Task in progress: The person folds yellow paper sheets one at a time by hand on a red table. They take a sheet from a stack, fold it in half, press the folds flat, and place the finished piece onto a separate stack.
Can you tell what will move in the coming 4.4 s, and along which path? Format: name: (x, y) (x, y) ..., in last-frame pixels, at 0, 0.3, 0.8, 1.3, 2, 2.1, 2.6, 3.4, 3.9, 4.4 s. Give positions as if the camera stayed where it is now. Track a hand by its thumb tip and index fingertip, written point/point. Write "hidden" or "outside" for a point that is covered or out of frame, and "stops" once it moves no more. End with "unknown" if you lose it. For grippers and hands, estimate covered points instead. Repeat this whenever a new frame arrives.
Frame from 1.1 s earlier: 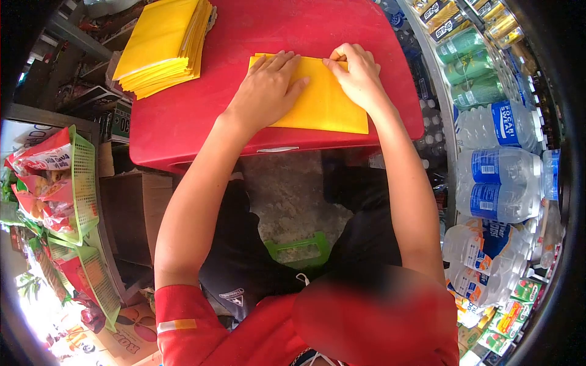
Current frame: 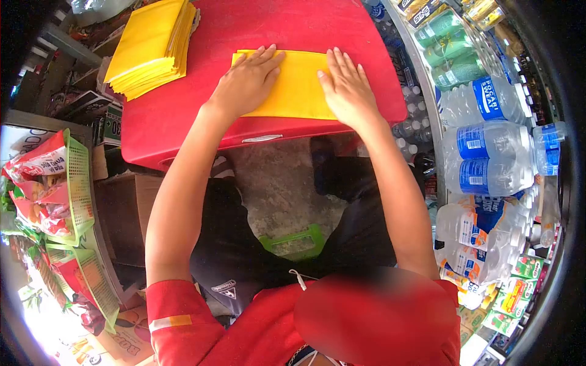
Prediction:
folded yellow paper sheet: (293, 84) (288, 85) (287, 85) (287, 85) (282, 84) (281, 84) (293, 85) (293, 84) (293, 98) (286, 82)
left hand: (276, 70)/(280, 51) (273, 75)/(275, 57) (275, 71)/(280, 52) (312, 66)/(307, 45) (257, 78)/(244, 51) (249, 77)/(236, 52) (289, 78)/(265, 48) (289, 74)/(265, 45) (292, 86)/(269, 56) (271, 59)/(264, 52)
right hand: (320, 72)/(332, 51) (276, 63)/(287, 38) (302, 79)/(312, 54) (322, 84)/(330, 57) stops

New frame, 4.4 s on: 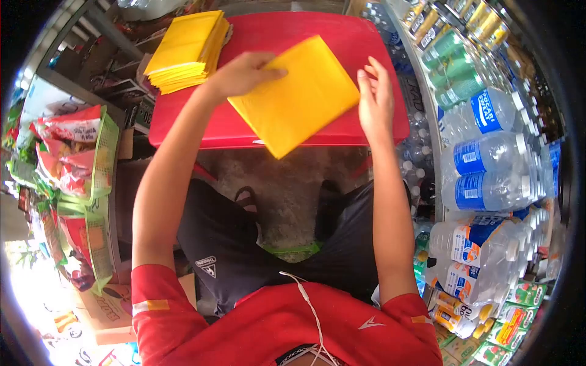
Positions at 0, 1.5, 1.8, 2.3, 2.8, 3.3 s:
left hand: (282, 72)/(279, 67) (154, 41)/(178, 53) (155, 42)/(173, 61) (153, 47)/(170, 57) (150, 44)/(175, 52) (148, 36)/(172, 47)
right hand: (360, 73)/(369, 60) (202, 30)/(204, 39) (197, 33)/(206, 43) (191, 23)/(190, 36) (185, 34)/(179, 50) (197, 33)/(191, 52)

